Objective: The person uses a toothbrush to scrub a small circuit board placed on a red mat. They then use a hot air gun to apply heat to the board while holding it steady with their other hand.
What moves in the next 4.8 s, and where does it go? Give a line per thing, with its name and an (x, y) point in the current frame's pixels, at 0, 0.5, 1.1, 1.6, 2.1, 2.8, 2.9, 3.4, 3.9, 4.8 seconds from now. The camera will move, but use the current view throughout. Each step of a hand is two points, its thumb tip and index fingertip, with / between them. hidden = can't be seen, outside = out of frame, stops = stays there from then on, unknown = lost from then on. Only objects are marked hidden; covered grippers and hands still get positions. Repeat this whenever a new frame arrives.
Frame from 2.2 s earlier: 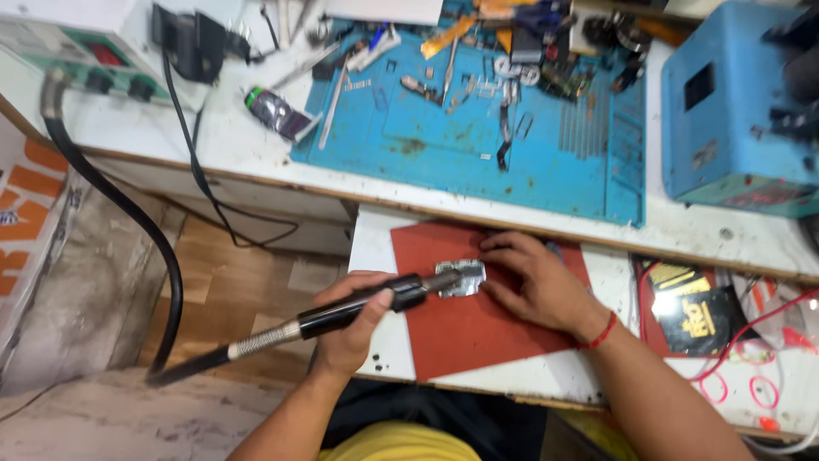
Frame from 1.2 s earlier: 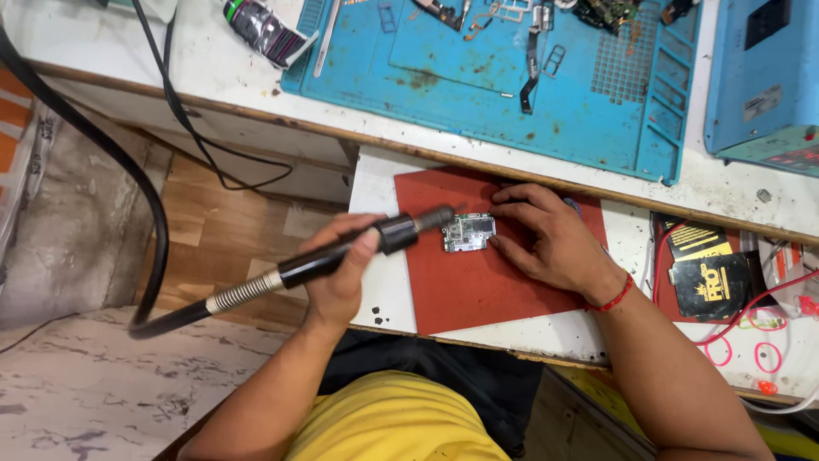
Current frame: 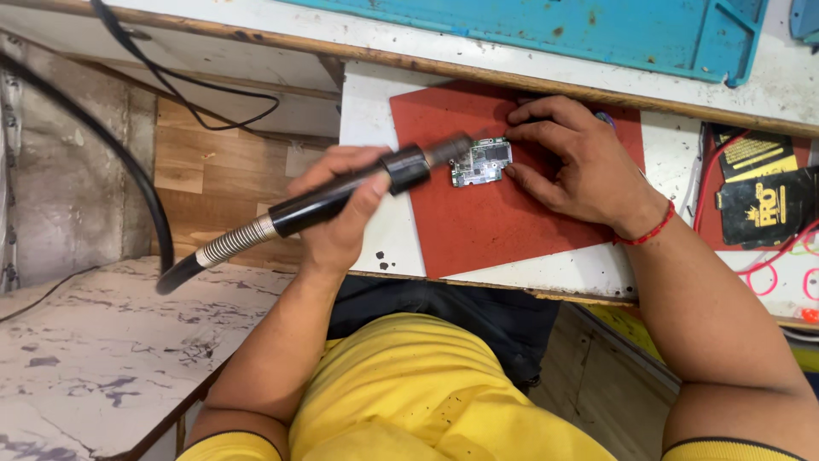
black hot air gun: (343, 197) (349, 207) (339, 193) (344, 195) (355, 208) (352, 202) (357, 214) (352, 201) (343, 182) (343, 177)
left hand: (383, 180)/(376, 161) (382, 183)/(375, 168) (384, 179)/(374, 165) (385, 180)/(377, 165) (392, 187)/(385, 175) (388, 184)/(381, 174) (396, 193)/(386, 180) (393, 188)/(383, 174) (390, 177)/(378, 164) (392, 171)/(379, 156)

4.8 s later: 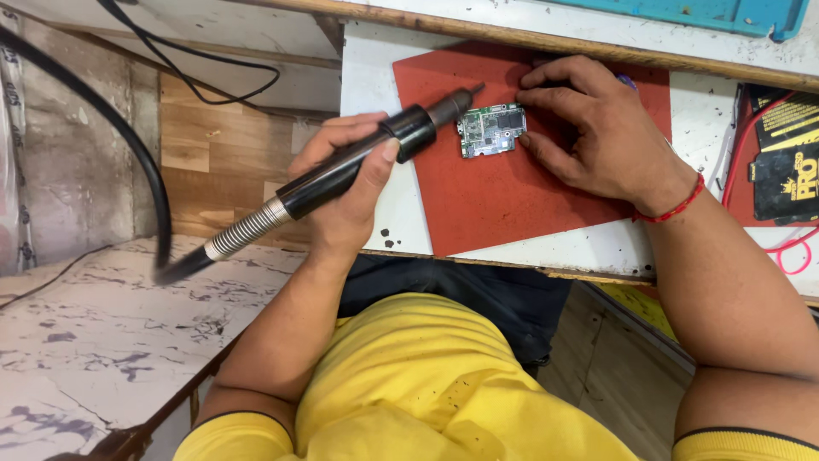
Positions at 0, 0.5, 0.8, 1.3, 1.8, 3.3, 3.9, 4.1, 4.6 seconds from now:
black hot air gun: (348, 166) (354, 179) (364, 192) (365, 189) (360, 190) (345, 173) (356, 183) (356, 183) (350, 175)

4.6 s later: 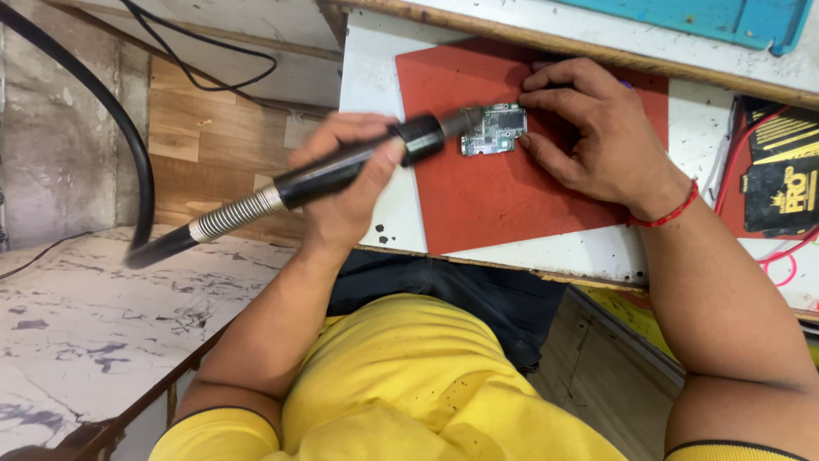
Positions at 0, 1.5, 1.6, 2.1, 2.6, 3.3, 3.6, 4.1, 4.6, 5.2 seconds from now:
black hot air gun: (353, 166) (363, 183) (333, 173) (342, 187) (398, 183) (317, 150) (303, 183) (301, 178) (317, 195) (312, 172)
small green circuit board: (493, 129) (492, 128) (494, 125) (493, 123) (509, 154) (501, 185) (495, 192) (490, 191) (493, 188) (487, 177)
left hand: (402, 160)/(389, 145) (399, 164)/(385, 147) (382, 168)/(366, 150) (383, 165)/(366, 150) (494, 240)/(493, 183) (421, 164)/(419, 147) (400, 184)/(396, 163) (401, 169)/(393, 144) (415, 186)/(407, 156) (423, 171)/(404, 137)
right hand: (528, 139)/(523, 100) (527, 140)/(528, 103) (525, 136)/(529, 102) (525, 137)/(530, 97) (477, 224)/(490, 187) (517, 197)/(520, 151) (512, 210)/(514, 166) (513, 209)/(515, 168) (511, 207)/(513, 165) (517, 199)/(519, 156)

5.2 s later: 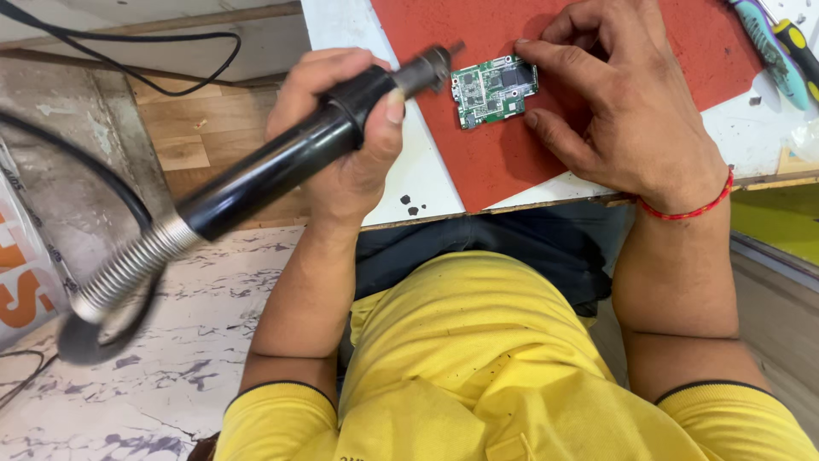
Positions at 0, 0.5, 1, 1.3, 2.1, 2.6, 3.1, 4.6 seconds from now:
black hot air gun: (289, 156) (318, 153) (342, 169) (331, 159) (353, 183) (347, 185) (327, 166) (341, 177)
small green circuit board: (494, 91) (488, 93) (481, 82) (494, 93) (498, 83) (504, 63) (519, 47) (505, 49)
left hand: (414, 111)/(380, 77) (444, 127)/(414, 72) (452, 142)/(426, 88) (455, 129)/(427, 85) (459, 148)/(434, 96) (457, 145)/(425, 84) (446, 132)/(414, 80) (444, 132)/(416, 81)
right hand: (540, 107)/(528, 51) (539, 93)/(530, 50) (541, 89)/(532, 46) (543, 90)/(538, 45) (539, 93)/(534, 52) (551, 81)/(545, 34) (568, 65)/(566, 22) (542, 87)/(557, 16)

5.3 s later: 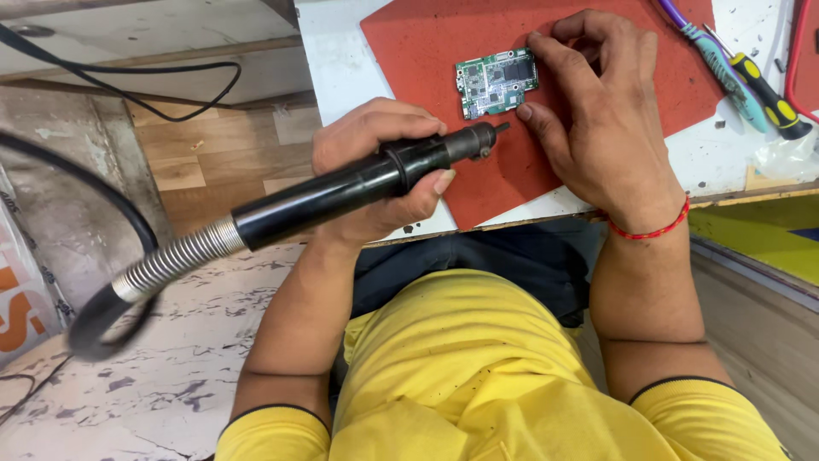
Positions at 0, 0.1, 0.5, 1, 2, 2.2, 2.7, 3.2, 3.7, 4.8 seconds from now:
black hot air gun: (335, 193) (310, 171) (337, 188) (336, 181) (311, 152) (317, 155) (344, 181) (376, 187) (372, 174) (366, 173)
small green circuit board: (496, 83) (500, 84) (504, 78) (503, 69) (472, 52) (471, 50) (473, 53) (471, 56) (470, 44) (468, 52)
left hand: (442, 160)/(418, 117) (425, 140)/(402, 99) (437, 147)/(414, 101) (439, 144)/(415, 102) (415, 103)/(385, 69) (425, 100)/(393, 71) (432, 119)/(402, 92) (458, 122)/(424, 84) (461, 119)/(424, 74) (455, 114)/(414, 70)
right hand: (530, 111)/(537, 47) (531, 109)/(540, 47) (531, 106)/(542, 37) (532, 98)/(540, 31) (515, 56)/(483, 12) (512, 53)/(487, 2) (499, 54)/outside (502, 48)/outside (498, 38)/outside (499, 45)/outside

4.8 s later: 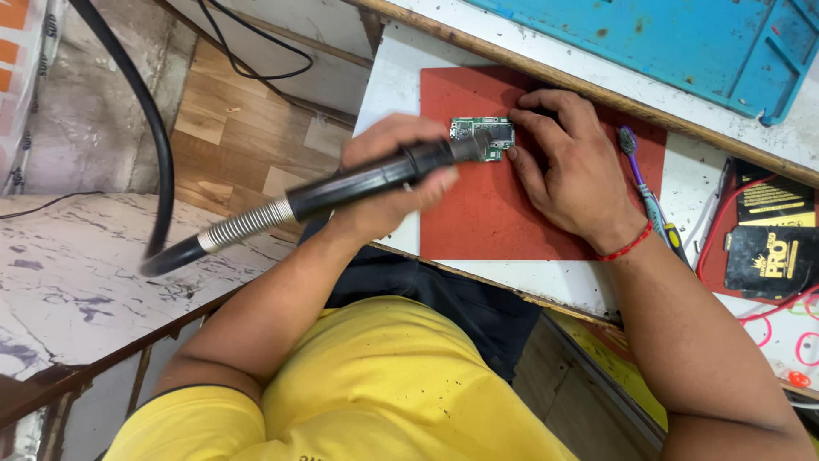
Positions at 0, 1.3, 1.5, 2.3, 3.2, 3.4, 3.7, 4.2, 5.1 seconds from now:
black hot air gun: (366, 181) (349, 173) (344, 169) (360, 156) (344, 154) (351, 163) (344, 162) (345, 164) (342, 158)
small green circuit board: (482, 138) (503, 128) (500, 150) (510, 146) (510, 146) (510, 146) (510, 146) (492, 147) (487, 141)
left hand: (452, 173)/(438, 129) (440, 163)/(425, 124) (438, 161)/(422, 122) (449, 154)/(433, 115) (440, 147)/(425, 118) (440, 158)/(424, 118) (437, 166)/(430, 129) (441, 156)/(427, 121) (441, 152)/(424, 114)
right hand: (506, 145)/(505, 102) (490, 177)/(523, 107) (499, 182)/(511, 106) outside/(557, 438) (531, 196)/(551, 126) (508, 203)/(527, 96) (527, 170)/(515, 115) (525, 157)/(521, 116) (517, 153)/(516, 113)

